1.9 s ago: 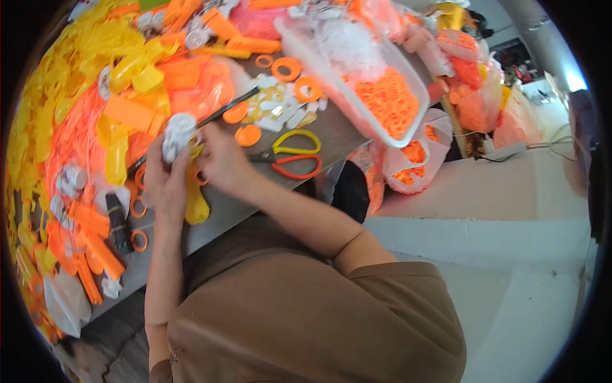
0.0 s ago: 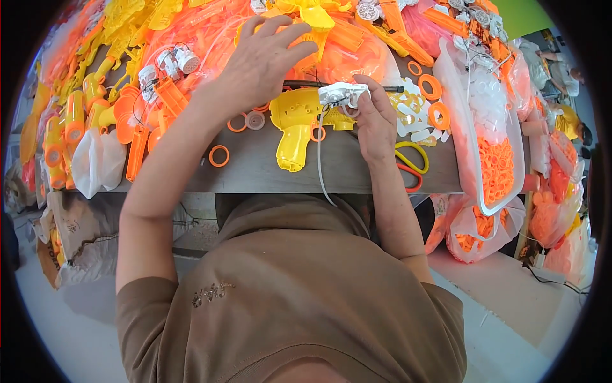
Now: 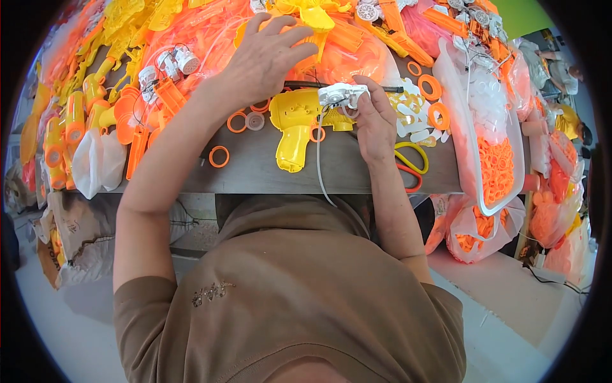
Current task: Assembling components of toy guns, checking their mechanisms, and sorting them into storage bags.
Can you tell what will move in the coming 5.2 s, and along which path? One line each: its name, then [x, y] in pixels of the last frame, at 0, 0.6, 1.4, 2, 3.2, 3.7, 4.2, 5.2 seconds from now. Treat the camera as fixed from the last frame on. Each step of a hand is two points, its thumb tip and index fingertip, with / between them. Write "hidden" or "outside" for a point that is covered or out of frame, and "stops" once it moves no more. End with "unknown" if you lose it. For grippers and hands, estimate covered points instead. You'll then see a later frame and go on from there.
white motor and pump unit with tube: [341, 95] [335, 100] [325, 107] [323, 108] [323, 109] [321, 111] [318, 109] [313, 104]
orange battery compartment: hidden [273, 104] [269, 121] [277, 114] [283, 136] [284, 140] [282, 145] [278, 158]
left hand: [286, 57]/[312, 43] [267, 115]/[279, 83] [278, 129]/[284, 102] [284, 119]/[284, 101] [288, 114]/[292, 96] [286, 118]/[289, 98] [281, 120]/[289, 102] [301, 131]/[299, 128]
right hand: [364, 94]/[355, 78] [357, 99]/[350, 83] [344, 104]/[339, 92] [340, 113]/[342, 98] [345, 115]/[341, 102] [343, 117]/[339, 105] [339, 114]/[337, 103] [312, 112]/[315, 96]

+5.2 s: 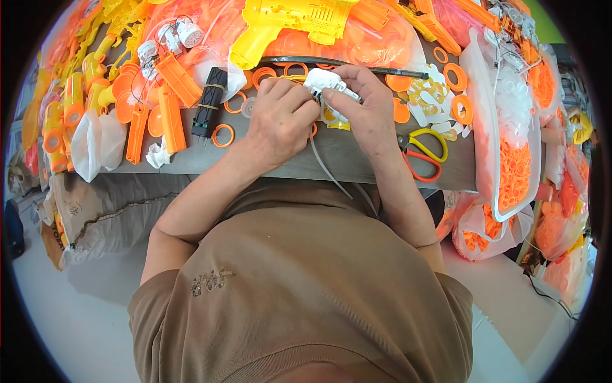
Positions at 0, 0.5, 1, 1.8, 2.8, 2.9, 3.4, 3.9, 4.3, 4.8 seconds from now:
white motor and pump unit with tube: [328, 84] [335, 91] [335, 104] [296, 96] [280, 60] [280, 59] [286, 61] [318, 72] [330, 79] [329, 87]
yellow toy gun half shell: [334, 117] [334, 117] [341, 127] [319, 100] [301, 71] [300, 70] [302, 77] [317, 98] [322, 105] [282, 105]
orange battery compartment: [286, 141] [284, 149] [283, 152] [269, 149] [270, 119] [269, 119] [270, 121] [273, 129] [279, 135] [283, 118]
left hand: [314, 113]/[311, 109] [305, 105]/[319, 87] [306, 100]/[327, 79] [284, 103]/[278, 70] [276, 85]/[274, 49] [277, 86]/[275, 50] [279, 89]/[279, 49] [298, 95]/[311, 62] [309, 97]/[318, 64] [294, 145]/[293, 131]
right hand: [327, 93]/[330, 76] [328, 100]/[330, 77] [360, 129]/[373, 79] [315, 136]/[320, 61] [295, 99]/[300, 32] [295, 98]/[301, 30] [294, 107]/[304, 33] [307, 121]/[335, 53] [324, 120]/[350, 56] [383, 134]/[397, 102]

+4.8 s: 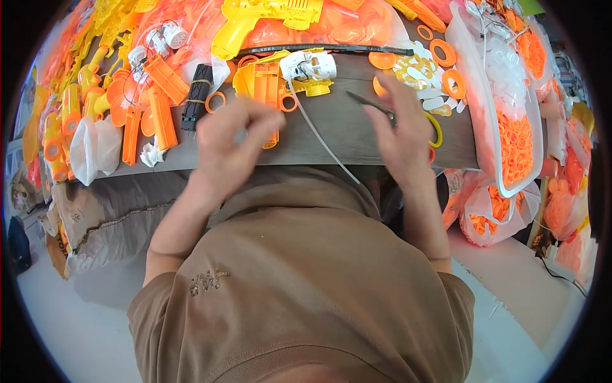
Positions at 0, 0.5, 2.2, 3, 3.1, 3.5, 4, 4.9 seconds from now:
yellow toy gun half shell: [263, 88] [263, 88] [263, 88] [263, 88] [263, 88] [263, 88] [283, 90] [272, 88]
orange battery compartment: [267, 97] [267, 97] [267, 97] [267, 97] [267, 97] [267, 97] [289, 106] [281, 91]
scissors with red and yellow handles: [398, 120] [397, 137] [342, 198] [397, 131] [397, 129] [388, 121] stops
translucent round cap: hidden [223, 117] [223, 117] [223, 117] [223, 117] [223, 117] [223, 117] [300, 106]
left hand: [277, 128]/[275, 113] [336, 169]/[348, 176] [323, 187]/[331, 178] [77, 162]/[76, 159] [85, 156]/[83, 153] [245, 134]/[260, 108] [325, 148]/[318, 94] [322, 157]/[340, 146]
right hand: [371, 111]/[381, 75] [417, 149]/[411, 121] [334, 217]/[333, 187] [410, 139]/[401, 115] [409, 134]/[399, 111] [307, 165]/[320, 147] [364, 137]/[363, 135] [227, 115]/[226, 110]

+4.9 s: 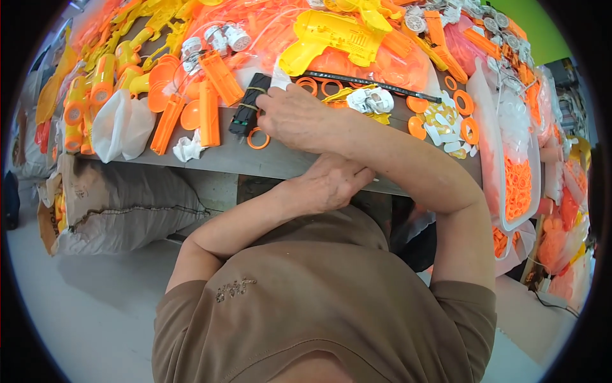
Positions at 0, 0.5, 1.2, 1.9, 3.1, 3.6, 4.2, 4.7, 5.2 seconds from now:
white motor and pump unit with tube: [370, 101] [370, 101] [370, 101] [370, 101] [370, 101] [370, 101] [370, 101] [366, 100] [354, 103]
yellow toy gun half shell: [344, 100] [344, 100] [344, 100] [344, 100] [344, 100] [344, 100] [344, 100] [325, 143] [311, 148]
orange battery compartment: [337, 116] [336, 106] [336, 106] [336, 106] [336, 106] [336, 106] [336, 106] [331, 154] [315, 159]
translucent round cap: [354, 131] [403, 137] [388, 130] [379, 142] [375, 160] [363, 121] [371, 123] [372, 120] [360, 124]
left hand: [357, 182]/[375, 173] [378, 143]/[377, 139] [370, 137]/[369, 132] [355, 139]/[360, 138] [361, 165]/[375, 145] [355, 134]/[362, 111] [361, 133]/[371, 110] [362, 126]/[375, 115] [349, 127]/[361, 118]
right hand: [276, 127]/[275, 123] [415, 141]/[398, 118] [388, 143]/[384, 112] [362, 158]/[378, 128] [372, 160]/[370, 155] [408, 145]/[398, 145] [377, 129]/[375, 130] [384, 129]/[379, 117] [363, 140]/[357, 125]

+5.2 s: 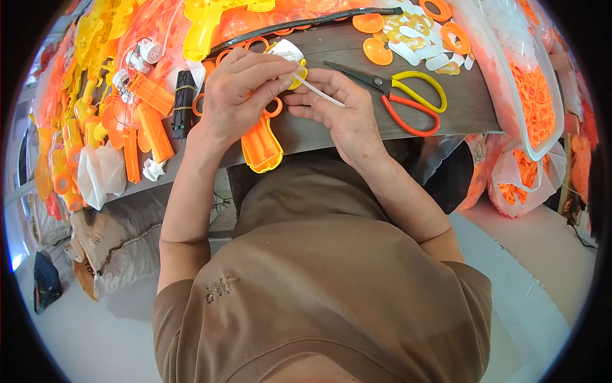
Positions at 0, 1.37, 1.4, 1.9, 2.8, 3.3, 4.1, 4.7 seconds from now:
white motor and pump unit with tube: [286, 53] [267, 55] [267, 55] [279, 61] [285, 56] [292, 48] stops
yellow toy gun half shell: [260, 121] [233, 114] [233, 114] [244, 125] [256, 99] [257, 88] stops
orange battery compartment: [258, 134] [219, 126] [219, 126] [239, 141] [258, 116] [262, 103] stops
translucent round cap: [292, 76] [264, 71] [264, 71] [278, 83] [306, 77] [311, 68] stops
left hand: [286, 83]/[293, 67] [255, 82]/[264, 59] [255, 82]/[264, 59] [274, 95]/[282, 71] [273, 125]/[251, 88] [266, 118]/[245, 81] [268, 115]/[248, 79] [225, 122]/[207, 95]
right hand: [310, 91]/[301, 75] [277, 114]/[274, 69] [277, 114]/[275, 68] [297, 114]/[290, 79] [301, 78]/[322, 48] [449, 47]/[453, 34] [496, 60]/[496, 57] [493, 58]/[491, 44]

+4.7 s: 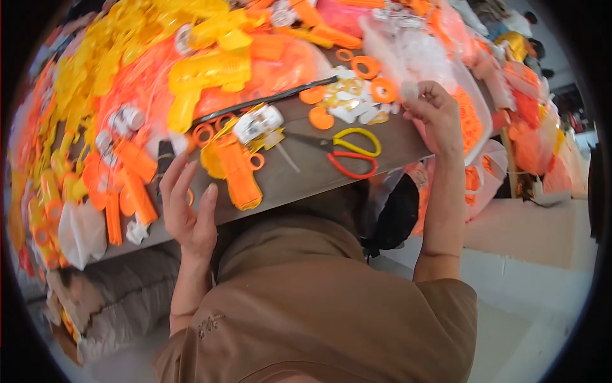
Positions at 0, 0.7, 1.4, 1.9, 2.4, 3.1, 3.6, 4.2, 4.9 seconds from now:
black battery pack with rubber band: [166, 159] [166, 159] [166, 159] [153, 159] [174, 123] [179, 105] [180, 99] [198, 110] [194, 122]
left hand: [209, 188]/[195, 164] [167, 198]/[156, 186] [148, 186]/[138, 179] [161, 174]/[146, 165] [187, 128]/[183, 105] [197, 111]/[190, 91] [167, 102]/[179, 96] [219, 123]/[207, 104] [219, 138]/[201, 118]
right hand: [410, 99]/[408, 89] [441, 82]/[444, 80] [290, 200]/[286, 180] [261, 212]/[252, 174] [253, 215]/[243, 183] [255, 212]/[244, 189] stops

